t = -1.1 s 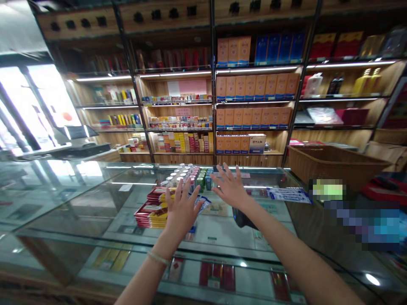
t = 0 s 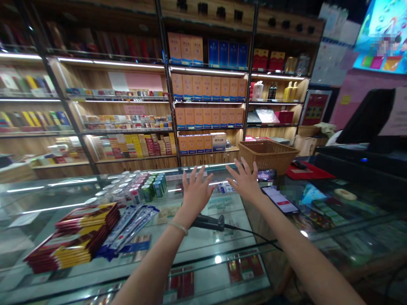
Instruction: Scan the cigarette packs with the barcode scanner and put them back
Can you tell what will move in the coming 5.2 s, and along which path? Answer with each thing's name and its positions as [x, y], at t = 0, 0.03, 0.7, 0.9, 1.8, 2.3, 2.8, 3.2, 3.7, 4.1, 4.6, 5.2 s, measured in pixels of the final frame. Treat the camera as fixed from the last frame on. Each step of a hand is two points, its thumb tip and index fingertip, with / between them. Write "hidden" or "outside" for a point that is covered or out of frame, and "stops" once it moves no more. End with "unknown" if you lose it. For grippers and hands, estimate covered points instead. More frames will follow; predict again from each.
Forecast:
long blue and white packet: [227, 188] [227, 188] [227, 188] [227, 188] [238, 185] [238, 182] [230, 181] [212, 183] [193, 183] [186, 185] [186, 188] [186, 191]
left hand: [213, 186]/[213, 175] [215, 185]/[215, 175] [230, 183]/[229, 177] [228, 188]/[228, 181] [225, 190]/[226, 188] [225, 188]/[226, 189] [216, 181]/[217, 183] [197, 182]/[198, 184] [177, 182]/[178, 182] [170, 183]/[171, 182] [178, 191]/[178, 185] [179, 192]/[178, 194]
right hand: [227, 178]/[226, 166] [229, 178]/[228, 166] [245, 181]/[245, 172] [246, 184]/[245, 175] [250, 189]/[247, 185] [251, 188]/[249, 186] [244, 182]/[243, 181] [228, 181]/[228, 180] [210, 179]/[211, 181] [204, 180]/[205, 182] [201, 183]/[201, 187] [201, 184]/[199, 189]

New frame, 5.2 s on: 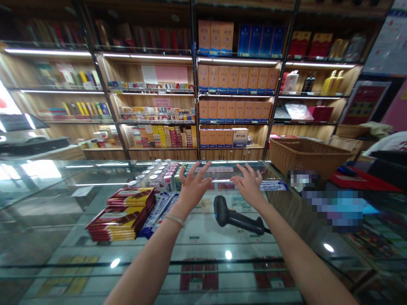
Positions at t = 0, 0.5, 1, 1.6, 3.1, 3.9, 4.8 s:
black handheld barcode scanner: [236, 219] [236, 219] [236, 219] [236, 219] [240, 207] [242, 205] [237, 217]
long blue and white packet: [222, 182] [222, 183] [222, 182] [219, 178] [214, 177] stops
left hand: [211, 182]/[210, 184] [210, 183]/[212, 176] [211, 185]/[212, 178] [208, 182]/[209, 176] [203, 181]/[205, 175] stops
right hand: [234, 177]/[230, 182] [233, 179]/[231, 182] [233, 179]/[231, 182] [228, 183]/[227, 171] [239, 212]/[237, 201] [240, 209]/[240, 202] [228, 226]/[232, 209]

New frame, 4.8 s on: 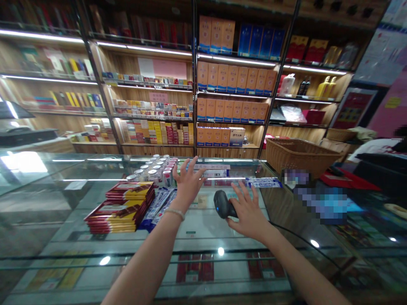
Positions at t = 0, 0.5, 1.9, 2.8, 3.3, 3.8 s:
long blue and white packet: [213, 173] [215, 173] [222, 178] [222, 179] [224, 177] [209, 174]
left hand: [203, 178]/[205, 171] [203, 178]/[205, 172] [210, 178]/[209, 178] [211, 181]/[212, 175] [210, 181]/[212, 175] [198, 182]/[197, 177]
right hand: [226, 220]/[230, 204] [220, 185]/[224, 163] [226, 181]/[227, 178] [228, 180]/[228, 178] [231, 179]/[231, 175] [219, 174]/[219, 168]

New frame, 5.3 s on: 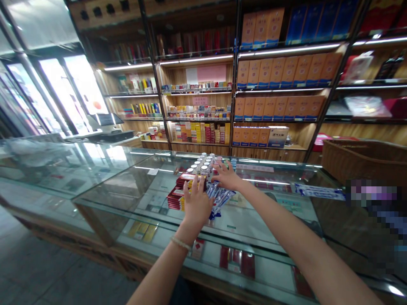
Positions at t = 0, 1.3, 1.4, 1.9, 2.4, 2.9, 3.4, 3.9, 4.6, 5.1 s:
long blue and white packet: [320, 193] [320, 193] [320, 193] [320, 193] [320, 193] [320, 193] [320, 193] [320, 193] [316, 185] [316, 180]
left hand: [213, 197]/[209, 194] [223, 189]/[217, 173] [226, 187]/[221, 171] [248, 182]/[244, 167] [281, 181]/[277, 166] [300, 181]/[296, 166] [314, 181]/[311, 166] [306, 188]/[304, 179] [304, 185]/[306, 183] [301, 180]/[303, 180]
right hand: [218, 186]/[213, 182] [227, 185]/[222, 171] [233, 184]/[228, 170] [261, 182]/[257, 167] [299, 186]/[294, 169] [321, 186]/[319, 169] [331, 186]/[326, 169] [335, 192]/[328, 180] [339, 192]/[335, 187] [337, 186]/[334, 185]

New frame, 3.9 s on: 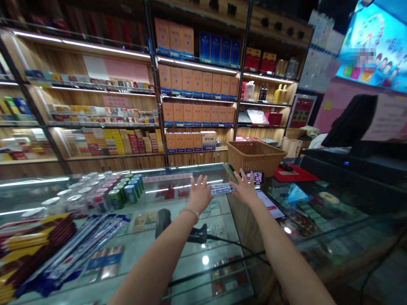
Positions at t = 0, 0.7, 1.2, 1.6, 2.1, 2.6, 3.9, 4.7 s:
long blue and white packet: [222, 189] [223, 189] [220, 187] [201, 191] [163, 195] [145, 196] [129, 212] [128, 215]
left hand: [212, 196]/[212, 188] [210, 193]/[213, 190] [207, 190]/[210, 189] [191, 188]/[193, 186] [163, 189]/[164, 188] [154, 193]/[154, 190] [159, 203]/[159, 191] [156, 199]/[158, 198]
right hand: [234, 192]/[230, 183] [236, 192]/[234, 188] [233, 187]/[232, 187] [221, 185]/[221, 184] [200, 183]/[200, 183] [190, 186]/[189, 185] [183, 195]/[183, 190] [182, 195]/[182, 194]

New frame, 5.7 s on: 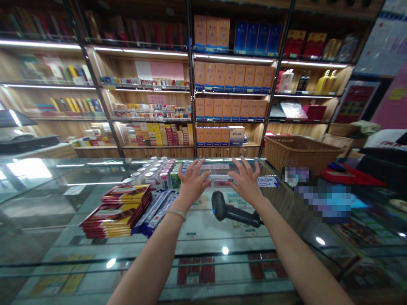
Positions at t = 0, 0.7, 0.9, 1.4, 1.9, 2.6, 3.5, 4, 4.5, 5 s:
black handheld barcode scanner: [233, 213] [233, 213] [233, 213] [233, 213] [233, 213] [239, 203] [234, 208] [233, 212] stops
left hand: [208, 181]/[211, 175] [207, 181]/[209, 175] [206, 180]/[209, 174] [204, 179]/[206, 173] [204, 180]/[205, 173] [202, 178]/[203, 173] [202, 178]/[204, 173] [203, 179]/[204, 173] [203, 179]/[205, 173] [207, 181]/[209, 175]
right hand: [228, 181]/[229, 176] [230, 181]/[230, 175] [229, 181]/[227, 168] [222, 228]/[224, 193] [230, 216]/[230, 206] [236, 208]/[237, 199] [232, 213]/[231, 205] [227, 220]/[228, 206] [226, 177]/[223, 164] [226, 179]/[225, 172]

